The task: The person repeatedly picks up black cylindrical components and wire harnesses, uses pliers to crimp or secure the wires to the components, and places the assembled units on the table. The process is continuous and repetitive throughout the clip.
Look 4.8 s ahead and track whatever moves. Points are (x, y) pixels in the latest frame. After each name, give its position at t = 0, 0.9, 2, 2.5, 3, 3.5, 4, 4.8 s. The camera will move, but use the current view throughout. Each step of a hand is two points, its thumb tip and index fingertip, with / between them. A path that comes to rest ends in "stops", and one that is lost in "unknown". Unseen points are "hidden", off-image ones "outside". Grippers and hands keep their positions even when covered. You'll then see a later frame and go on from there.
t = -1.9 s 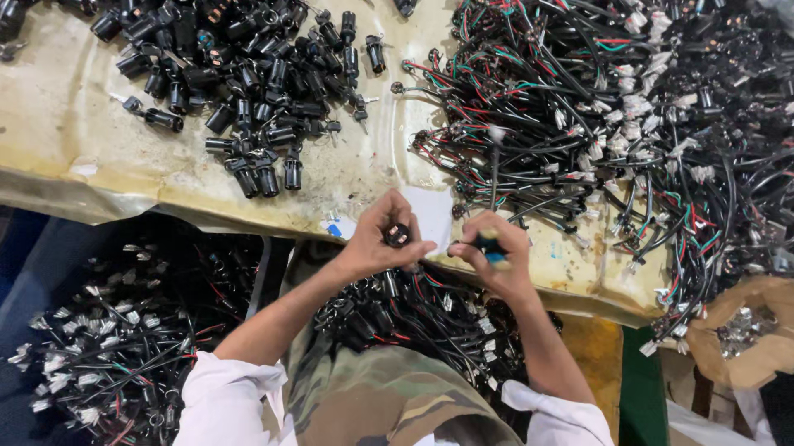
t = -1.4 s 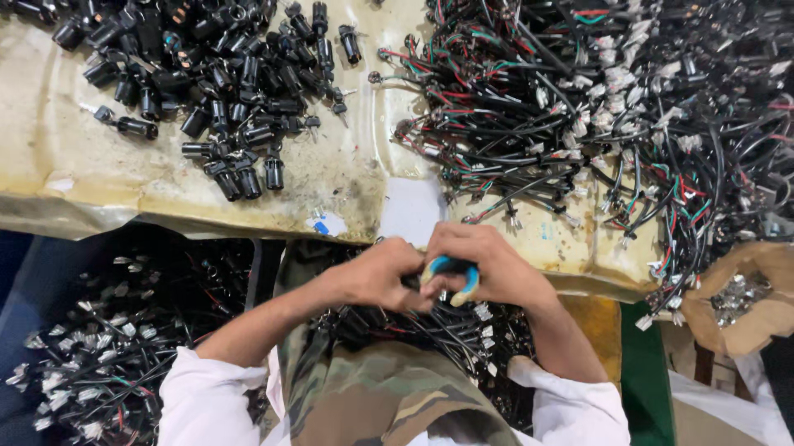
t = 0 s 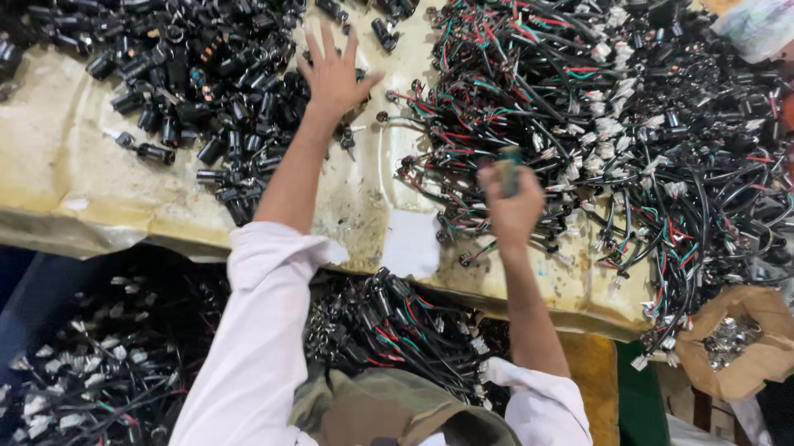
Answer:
blue and yellow handled pliers: (509, 175) (535, 251) (527, 238) (527, 230) (482, 245) (424, 252) (423, 250) (498, 285)
heap of black cylindrical components: (217, 87) (240, 72) (279, 62) (311, 67) (303, 88) (303, 119) stops
black wire harness with white connector: hidden hidden hidden hidden hidden (487, 191) (483, 188) (460, 277)
left hand: (379, 72)/(353, 37) (184, 55)/(161, 33) outside (303, 53)/(301, 19) (314, 185)/(278, 149) (412, 118)/(405, 106) (416, 146)/(402, 133) (442, 291)/(439, 266)
right hand: (491, 170)/(499, 172) (520, 246)/(522, 243) (514, 214)/(508, 213) (531, 219)/(520, 219) (459, 248)/(465, 242) (430, 260)/(429, 241) (423, 261)/(427, 242) (460, 286)/(481, 273)

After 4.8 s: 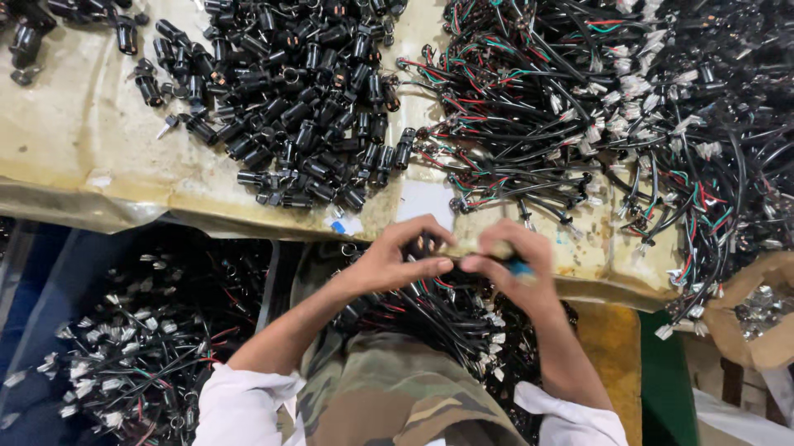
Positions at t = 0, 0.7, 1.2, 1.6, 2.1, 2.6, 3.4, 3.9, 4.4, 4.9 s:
blue and yellow handled pliers: (504, 259) (533, 304) (531, 365) (463, 356) (526, 311) (548, 208) (435, 230) (439, 239) (456, 259) (459, 282)
black cylindrical component: (428, 251) (432, 318) (445, 273) (416, 303) (406, 341) hidden hidden hidden hidden hidden
black wire harness with white connector: (465, 251) (424, 235) (468, 229) (455, 245) (451, 286) hidden hidden hidden hidden hidden
black cylindrical component: hidden hidden hidden hidden hidden hidden (401, 244) (397, 248) (414, 282) (412, 285)
black wire harness with white connector: hidden hidden hidden hidden hidden hidden (443, 168) (440, 169) (390, 227) (395, 226)
left hand: (447, 265)/(444, 241) (449, 321)/(446, 306) (451, 290)/(462, 276) (428, 311)/(437, 301) (391, 348)/(422, 341) (404, 230)/(397, 214) (417, 257)/(409, 225) (413, 263)/(412, 249) (428, 311)/(424, 295) (436, 298)/(420, 283)
right hand: (466, 260)/(486, 246) (577, 333)/(521, 307) (519, 361)/(510, 345) (467, 337)/(473, 337) (484, 297)/(516, 298) (526, 207)/(526, 189) (430, 245)/(434, 220) (436, 240)/(438, 224) (423, 282)/(432, 263) (425, 300)/(437, 272)

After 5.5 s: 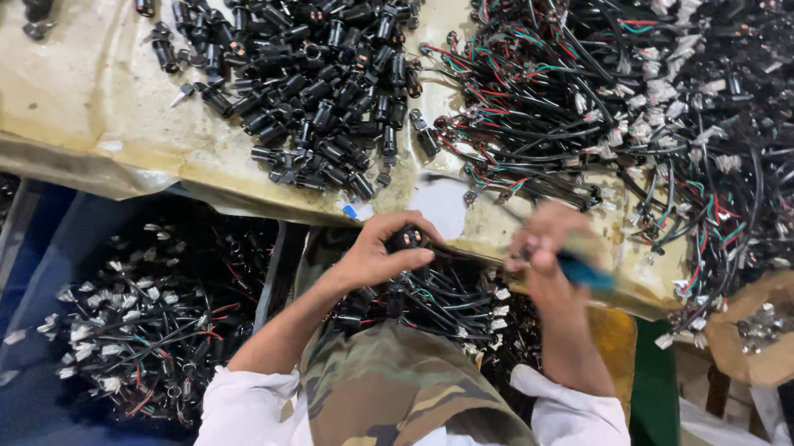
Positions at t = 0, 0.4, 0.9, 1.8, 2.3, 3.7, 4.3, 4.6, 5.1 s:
blue and yellow handled pliers: (571, 264) (448, 214) (455, 209) (474, 253) (553, 308) (540, 337) (573, 233) (521, 163) (446, 222)
black cylindrical component: (408, 239) (391, 243) (398, 244) (423, 260) (451, 325) (455, 351) (443, 323) (424, 262) hidden
black wire harness with white connector: (490, 201) (478, 141) (483, 143) (425, 200) (446, 246) (456, 264) (468, 249) (497, 341) hidden
left hand: (427, 259)/(430, 245) (393, 250)/(404, 253) (411, 267)/(413, 249) (438, 279)/(437, 262) (468, 341)/(471, 313) (467, 371)/(451, 347) (445, 343)/(438, 326) (410, 338)/(439, 310) (428, 152)/(440, 137)
right hand: (503, 259)/(514, 248) (449, 222)/(445, 201) (453, 222)/(456, 204) (438, 255)/(457, 249) (610, 329)/(540, 320) (619, 378)/(535, 348) (534, 212)/(542, 224) (498, 162)/(511, 152) (447, 236)/(450, 211)

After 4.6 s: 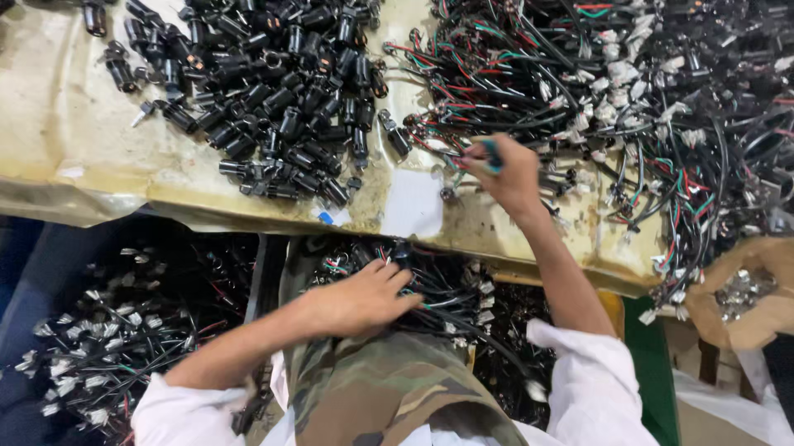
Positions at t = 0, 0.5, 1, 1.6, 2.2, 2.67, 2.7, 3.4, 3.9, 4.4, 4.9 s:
blue and yellow handled pliers: (488, 156) (421, 220) (440, 229) (503, 295) (514, 159) (605, 137) (599, 143) (417, 223) (455, 264) (509, 274) (451, 131)
black cylindrical component: (398, 139) (398, 135) (397, 219) (417, 288) (362, 337) hidden hidden hidden hidden hidden hidden
black wire harness with white connector: hidden (494, 203) (479, 197) (439, 230) (436, 331) hidden hidden hidden hidden hidden hidden
black cylindrical component: hidden hidden hidden hidden hidden hidden hidden (378, 212) (411, 277) (433, 315) (393, 324)
black wire harness with white connector: hidden hidden hidden hidden hidden hidden hidden (457, 148) (415, 197) (440, 232) (439, 351)
left hand: (392, 340)/(418, 309) (396, 152)/(407, 136) (415, 238)/(419, 215) (430, 300)/(430, 287) (377, 370)/(393, 360) (379, 165)/(360, 156) (374, 145)/(352, 140) (406, 220)/(379, 196) (426, 296)/(421, 279) (449, 329)/(436, 312) (387, 356)/(403, 337)
right hand: (466, 157)/(477, 146) (423, 234)/(423, 209) (428, 234)/(436, 221) (442, 295)/(458, 275) (478, 155)/(486, 168) (598, 118)/(589, 117) (620, 120)/(594, 124) (413, 230)/(419, 207) (416, 288)/(424, 269) (535, 278)/(493, 295) (429, 145)/(445, 147)

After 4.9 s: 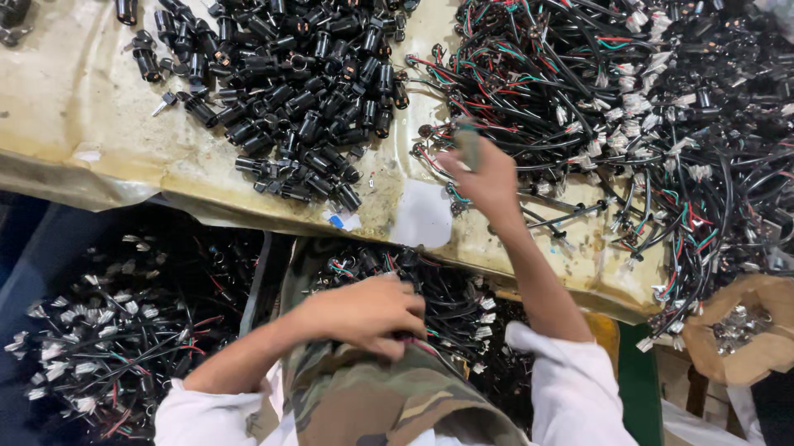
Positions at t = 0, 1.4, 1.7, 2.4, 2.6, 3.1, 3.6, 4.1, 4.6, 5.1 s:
blue and yellow handled pliers: (468, 147) (513, 271) (456, 265) (505, 251) (440, 163) (598, 164) (486, 189) (431, 230) (438, 242) (474, 284)
black cylindrical component: hidden (424, 262) (414, 271) (422, 319) (383, 328) hidden hidden hidden hidden hidden
black wire harness with white connector: hidden (484, 195) (428, 209) (455, 268) (449, 353) hidden hidden hidden hidden hidden
black cylindrical component: hidden hidden hidden hidden hidden hidden hidden (416, 184) (408, 245) (425, 280)
black wire harness with white connector: hidden hidden hidden hidden hidden hidden hidden (493, 161) (480, 171) (471, 196)
left hand: (392, 361)/(409, 343) (442, 284)/(442, 261) (432, 293)/(429, 276) (425, 341)/(437, 326) (383, 355)/(415, 340) (398, 284)/(424, 257) (400, 122)/(397, 104) (430, 198)/(420, 169) (431, 258)/(408, 228) (432, 293)/(439, 274)
right hand: (446, 159)/(461, 162) (454, 266)/(468, 253) (423, 272)/(442, 262) (492, 262)/(482, 271) (424, 178)/(435, 160) (575, 148)/(589, 143) (492, 195)/(494, 178) (424, 239)/(436, 218) (434, 259)/(437, 235) (445, 286)/(462, 272)

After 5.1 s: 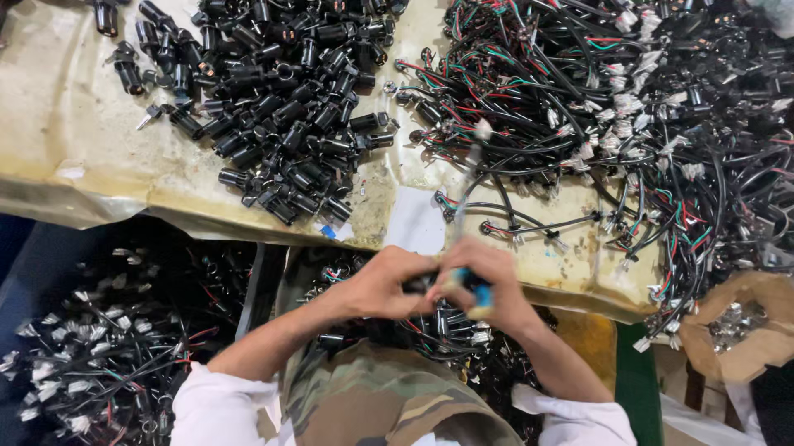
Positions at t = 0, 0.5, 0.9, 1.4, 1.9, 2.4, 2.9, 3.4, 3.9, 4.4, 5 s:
blue and yellow handled pliers: (469, 287) (541, 312) (547, 263) (547, 203) (418, 225) (407, 240) (460, 280) (531, 323) (483, 217) (420, 240) (441, 227)
black cylindrical component: (419, 284) (437, 321) (412, 330) hidden hidden hidden hidden hidden hidden hidden hidden
black wire harness with white connector: (464, 198) (443, 252) (451, 277) hidden hidden hidden hidden hidden hidden hidden hidden
black cylindrical component: (427, 110) (427, 110) (427, 110) (429, 111) (431, 111) (416, 203) (412, 297) (444, 339) (396, 329) hidden hidden
black wire harness with white connector: hidden hidden hidden hidden (497, 172) (478, 178) (414, 223) (454, 258) (432, 354) hidden hidden
black cylindrical component: (376, 141) (376, 141) (376, 141) (376, 141) (376, 141) (376, 141) (376, 141) (376, 141) (376, 141) (380, 154) (398, 243)
black wire harness with white connector: hidden hidden hidden hidden hidden hidden (480, 185) (480, 185) (480, 185) (479, 190) (477, 200)
left hand: (427, 297)/(433, 278) (446, 331)/(441, 313) (418, 360)/(426, 338) (427, 156)/(436, 143) (430, 126)/(440, 108) (419, 223)/(427, 195) (420, 317)/(423, 296) (456, 355)/(440, 337) (378, 354)/(412, 324) (383, 164)/(387, 140) (426, 264)/(417, 235)
right hand: (440, 290)/(457, 275) (584, 342)/(521, 317) (551, 269)/(518, 278) (536, 183)/(531, 189) (425, 243)/(430, 219) (414, 243)/(416, 221) (422, 295)/(429, 279) (543, 328)/(498, 332) (488, 218)/(491, 205) (424, 253)/(424, 226) (426, 236)/(433, 221)

